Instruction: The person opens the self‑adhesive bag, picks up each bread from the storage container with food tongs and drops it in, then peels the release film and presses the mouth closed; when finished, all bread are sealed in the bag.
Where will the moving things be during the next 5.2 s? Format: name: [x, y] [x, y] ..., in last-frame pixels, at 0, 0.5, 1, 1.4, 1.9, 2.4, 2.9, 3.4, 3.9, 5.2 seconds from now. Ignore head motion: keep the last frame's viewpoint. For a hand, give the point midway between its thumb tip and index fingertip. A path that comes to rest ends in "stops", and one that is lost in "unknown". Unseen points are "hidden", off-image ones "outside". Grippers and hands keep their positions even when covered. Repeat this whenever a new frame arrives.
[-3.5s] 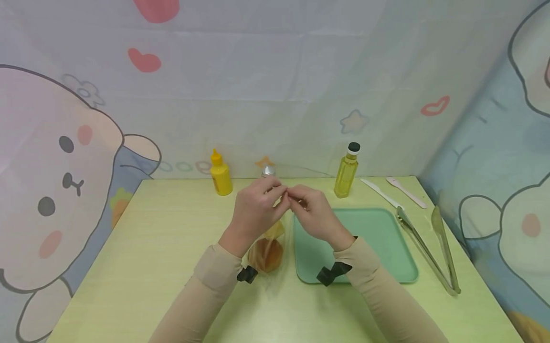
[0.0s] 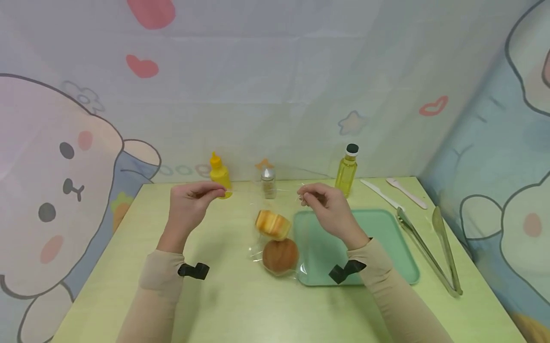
thin clear release film strip: [257, 192] [245, 190] [231, 193] [211, 196] [182, 217] [170, 238] stops
left hand: [226, 189] [199, 186] [182, 190] [168, 194] [159, 199] [165, 215] [222, 206] [237, 201] [236, 197] [232, 203]
right hand: [298, 193] [301, 191] [302, 192] [300, 194] [288, 203] [288, 203] [290, 200] [300, 195] [303, 189] [309, 200]

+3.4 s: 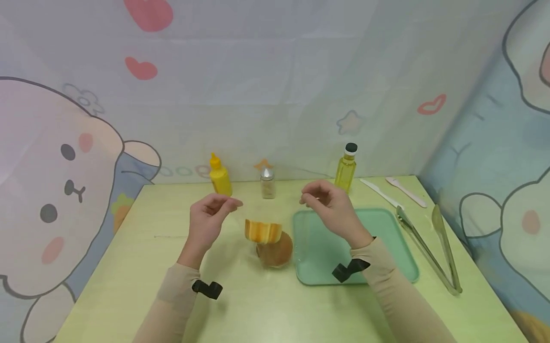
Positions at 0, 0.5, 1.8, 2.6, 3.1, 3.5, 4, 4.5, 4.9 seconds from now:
left hand: [236, 200] [235, 197] [231, 203] [239, 205] [250, 205] [258, 210] [251, 212] [240, 208] [236, 202]
right hand: [299, 194] [302, 188] [308, 200] [307, 207] [301, 203] [262, 216] [279, 216] [298, 213] [302, 202]

